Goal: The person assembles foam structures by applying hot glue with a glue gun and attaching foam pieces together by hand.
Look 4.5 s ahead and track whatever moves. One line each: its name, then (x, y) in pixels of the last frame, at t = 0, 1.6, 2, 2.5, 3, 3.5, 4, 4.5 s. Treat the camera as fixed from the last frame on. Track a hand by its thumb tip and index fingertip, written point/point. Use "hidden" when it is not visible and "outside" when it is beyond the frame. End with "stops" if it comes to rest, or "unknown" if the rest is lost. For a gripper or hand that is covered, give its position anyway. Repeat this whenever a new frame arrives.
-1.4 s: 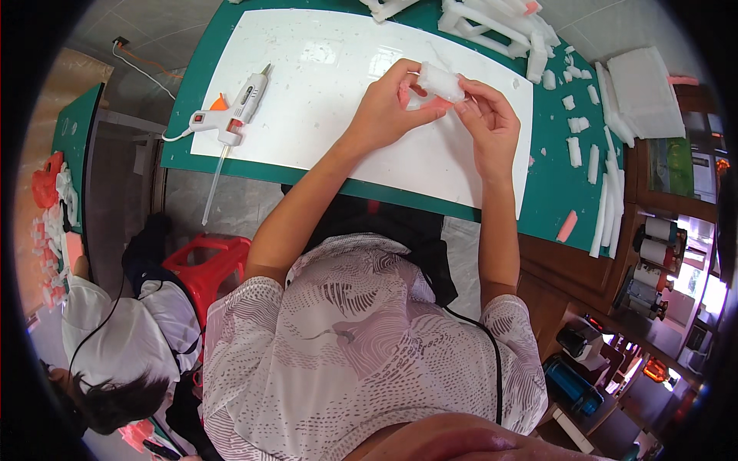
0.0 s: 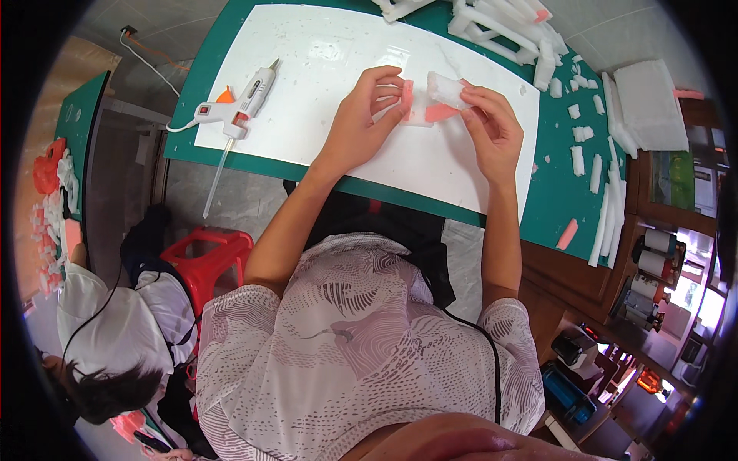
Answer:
white curved foam piece: (446, 91) (431, 94) (430, 94) stops
left hand: (411, 108)/(399, 72) (406, 111)/(415, 85) (399, 86)/(401, 65) (412, 86)/(411, 76) (411, 92)/(413, 77) stops
right hand: (463, 113)/(462, 94) (460, 116)/(447, 99) (460, 103)/(452, 88) (450, 100)/(458, 74) (451, 95)/(438, 83) stops

